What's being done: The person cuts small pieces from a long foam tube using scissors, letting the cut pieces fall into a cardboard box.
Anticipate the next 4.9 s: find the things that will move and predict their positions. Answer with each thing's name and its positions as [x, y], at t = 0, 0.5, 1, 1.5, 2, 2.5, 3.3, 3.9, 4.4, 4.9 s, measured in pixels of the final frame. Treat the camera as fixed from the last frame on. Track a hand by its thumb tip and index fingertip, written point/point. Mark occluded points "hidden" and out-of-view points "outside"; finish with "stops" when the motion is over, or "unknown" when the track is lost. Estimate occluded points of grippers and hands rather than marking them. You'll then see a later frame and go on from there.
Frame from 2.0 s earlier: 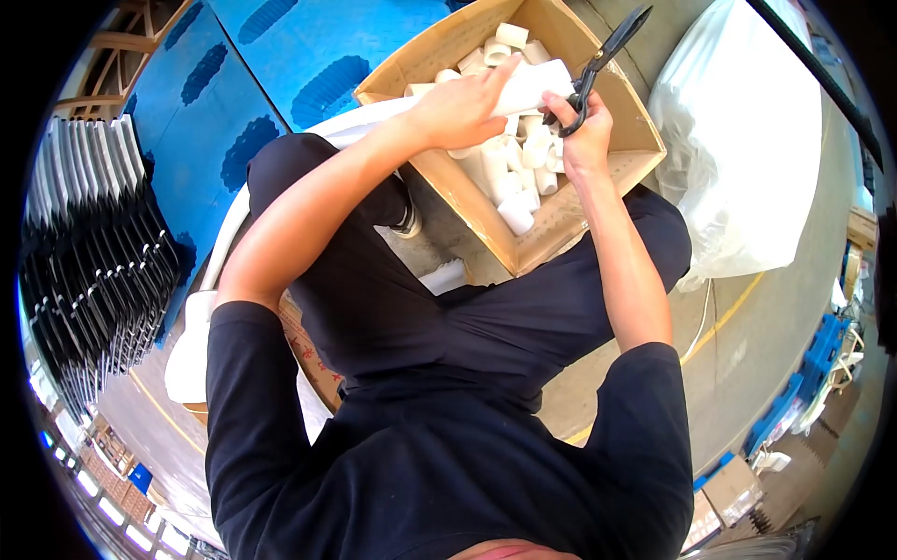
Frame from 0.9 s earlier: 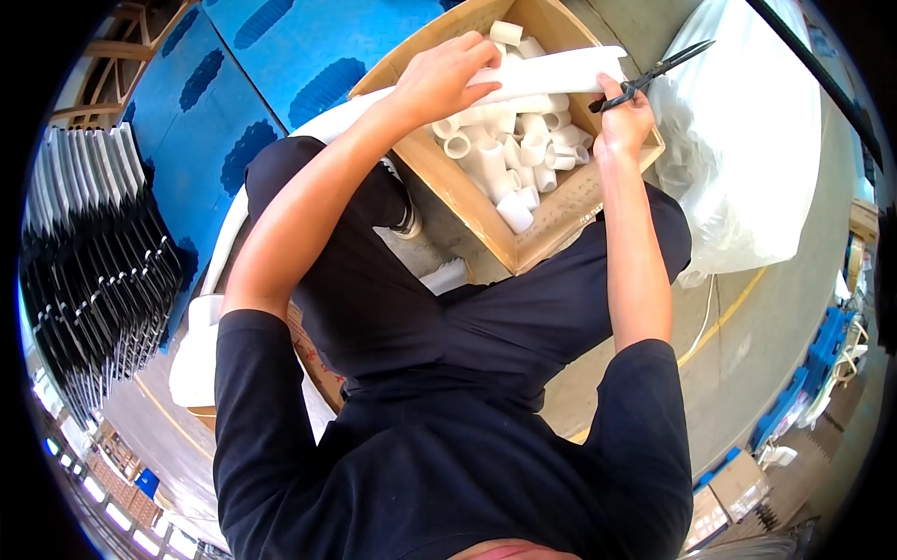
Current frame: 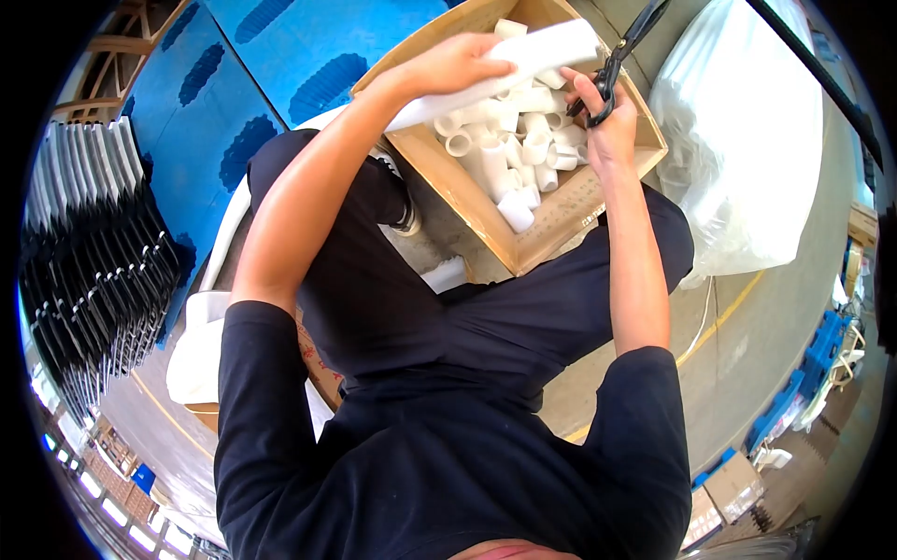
long white foam tube: [413, 112] [404, 100] [406, 97] [403, 99] [401, 106] [402, 119] [351, 129] [342, 113] [339, 121] [391, 95]
large black scissors: [617, 59] [531, 97] [528, 97] [526, 95] [519, 102] [508, 114] [539, 74] [611, 52] [618, 52] [596, 59]
left hand: [512, 67]/[506, 65] [494, 38]/[490, 33] [487, 53]/[482, 44] [484, 58]/[487, 56] [496, 65]/[490, 64] [488, 78]/[475, 86] [517, 107]/[499, 95] [511, 87]/[506, 54] [521, 88]/[512, 73] [493, 27]/[493, 25]
right hand: [576, 81]/[583, 77] [505, 151]/[518, 121] [498, 156]/[516, 120] [503, 137]/[520, 126] [504, 141]/[518, 133] [502, 148]/[511, 159] [513, 122]/[519, 110] [573, 66]/[580, 62] [579, 74]/[588, 68] [566, 100]/[560, 78]

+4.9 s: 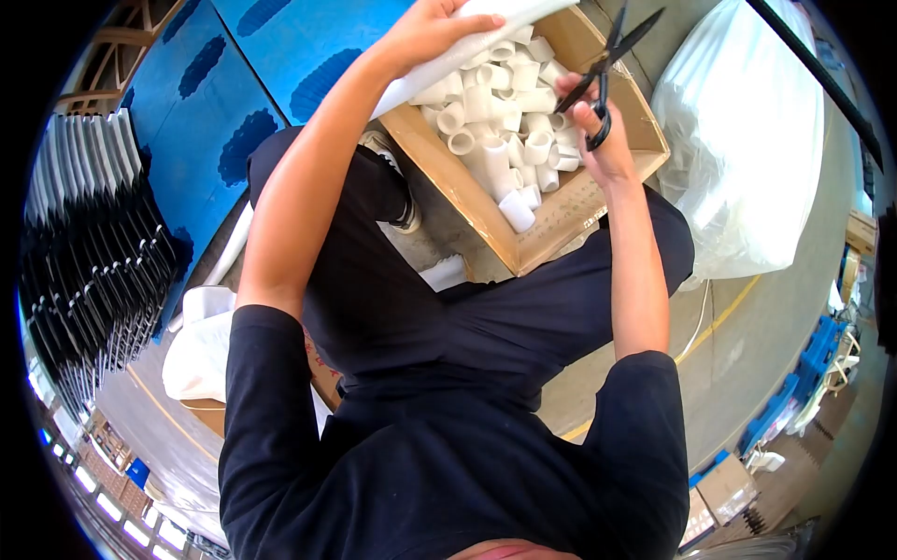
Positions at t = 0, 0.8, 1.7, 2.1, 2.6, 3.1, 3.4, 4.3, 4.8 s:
long white foam tube: [398, 92] [411, 95] [404, 100] [412, 102] [356, 115] [345, 116] [406, 117] [369, 83] [391, 90]
large black scissors: [605, 63] [533, 93] [511, 104] [516, 102] [585, 62] [600, 59] [605, 52] [555, 84] [518, 97]
left hand: [504, 27]/[503, 24] [511, 48]/[500, 39] [485, 68]/[477, 68] [488, 74]/[474, 72] [529, 107]/[526, 70] [530, 71]/[518, 61] [521, 94]/[505, 89] [475, 31]/[464, 37] [490, 57]/[478, 54]
right hand: [574, 103]/[568, 80] [504, 155]/[520, 111] [506, 141]/[509, 151] [507, 134]/[513, 146] [545, 101]/[556, 89] [563, 79]/[571, 71] [567, 79]/[574, 68] [519, 143]/[518, 98] [488, 171]/[508, 113]

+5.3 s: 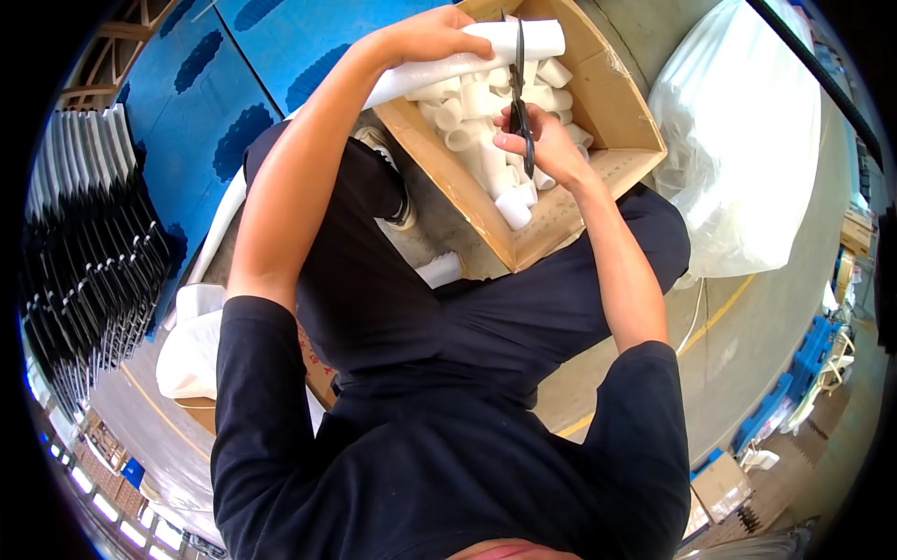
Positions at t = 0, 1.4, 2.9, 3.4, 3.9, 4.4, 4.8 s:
long white foam tube: [392, 85] [334, 108] [339, 104] [398, 78] [399, 82] [405, 87] [406, 84]
large black scissors: [519, 92] [553, 70] [642, 69] [525, 99] [531, 94] [525, 91] [522, 94]
left hand: [489, 56]/[479, 56] [499, 112]/[503, 74] [525, 79]/[510, 61] [500, 38]/[493, 29] [489, 49]/[484, 38] [493, 58]/[489, 58] [506, 48]/[492, 56]
right hand: [496, 141]/[506, 115] [521, 111]/[523, 104] [599, 83]/[607, 79] [499, 161]/[508, 119] [501, 151]/[512, 115] [503, 137]/[515, 115] [504, 137]/[515, 119]

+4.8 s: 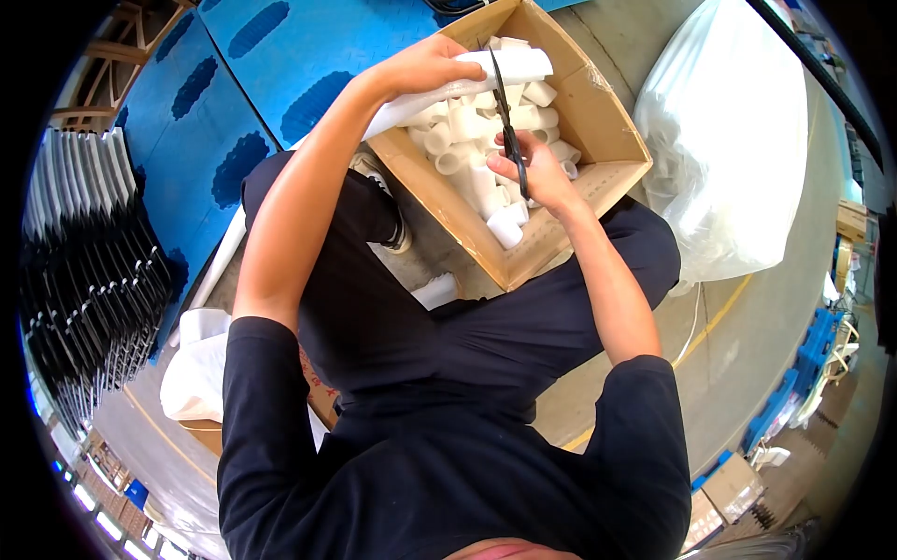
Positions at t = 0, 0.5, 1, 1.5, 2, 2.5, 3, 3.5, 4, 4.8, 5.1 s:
long white foam tube: [392, 115] [392, 116] [398, 115] [407, 146] [338, 144] [411, 137] [404, 115] [383, 108] [394, 116] [324, 144] [333, 146]
large black scissors: [505, 118] [511, 148] [502, 124] [528, 107] [512, 105] [598, 81] [579, 87] [514, 111] [502, 115] [518, 107] [530, 95]
left hand: [485, 75]/[473, 82] [475, 73]/[473, 76] [466, 77]/[460, 92] [490, 132]/[476, 132] [483, 158]/[490, 125] [505, 103]/[489, 110] [484, 80]/[474, 68] [474, 57]/[460, 50] [477, 80]/[470, 72] [488, 126]/[473, 121] [509, 115]/[488, 129]
right hand: [487, 162]/[500, 142] [484, 161]/[504, 160] [488, 171]/[507, 177] [503, 148]/[513, 143] [492, 158]/[503, 135] [547, 110]/[559, 102] [528, 125]/[555, 109] [479, 160]/[500, 133] [476, 172]/[496, 143] [495, 147]/[508, 143] [503, 139]/[510, 129]

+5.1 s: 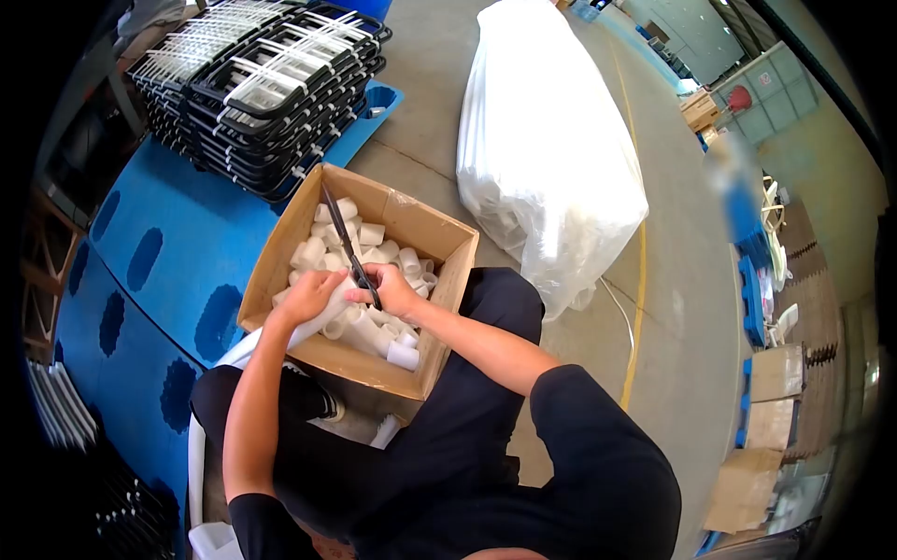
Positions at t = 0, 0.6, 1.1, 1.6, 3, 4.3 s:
long white foam tube: [241, 351] [243, 343] [247, 342] [298, 333] [262, 311] [261, 321]
large black scissors: [349, 251] [406, 200] [419, 197] [409, 196] [347, 259] [384, 221]
left hand: [343, 274]/[337, 291] [343, 276]/[328, 252] [349, 277]/[336, 266] [356, 286]/[348, 276] [301, 261]/[302, 252] [348, 292]/[331, 267]
right hand: [346, 294]/[350, 282] [378, 242]/[379, 233] [388, 237]/[392, 227] [381, 240]/[386, 230] [354, 304]/[364, 290] [368, 256]/[371, 253]

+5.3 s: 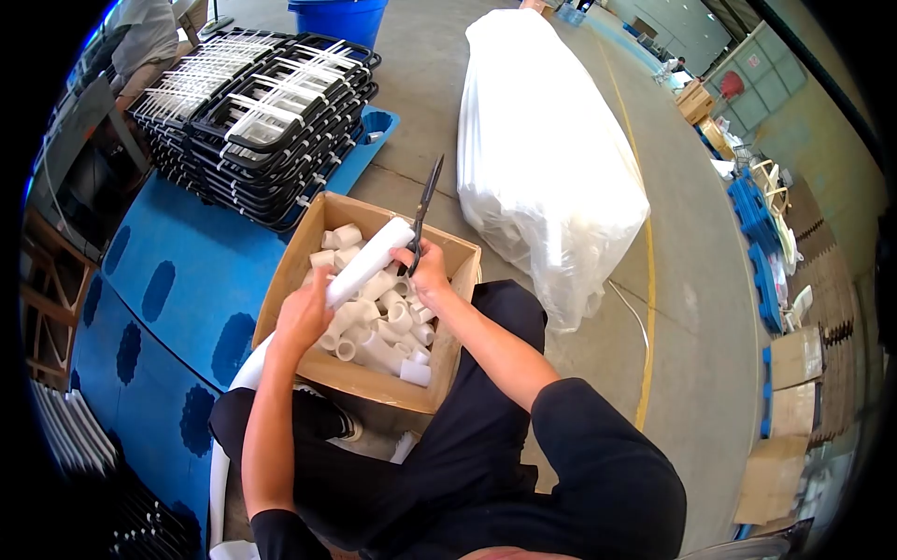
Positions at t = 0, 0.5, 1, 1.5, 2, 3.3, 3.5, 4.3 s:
long white foam tube: [254, 367] [251, 374] [236, 376] [238, 374] [247, 336] hidden hidden [234, 371]
large black scissors: [419, 220] [402, 226] [368, 277] [360, 289] [366, 286] hidden hidden [377, 324]
short white foam piece: hidden hidden hidden hidden [421, 238] [585, 450] [580, 456] [463, 282]
left hand: [330, 308]/[328, 280] [356, 295]/[348, 290] [307, 263]/[299, 263] [320, 284]/[316, 277] [282, 268]/[275, 267] [278, 311]/[263, 308] [255, 327]/[245, 325] [242, 328]/[229, 316]
right hand: [391, 253]/[395, 247] [381, 270]/[383, 259] [367, 331]/[363, 301] [361, 338]/[364, 309] [370, 323]/[389, 319] [582, 429]/[599, 428] [564, 459]/[571, 459] [481, 298]/[472, 279]

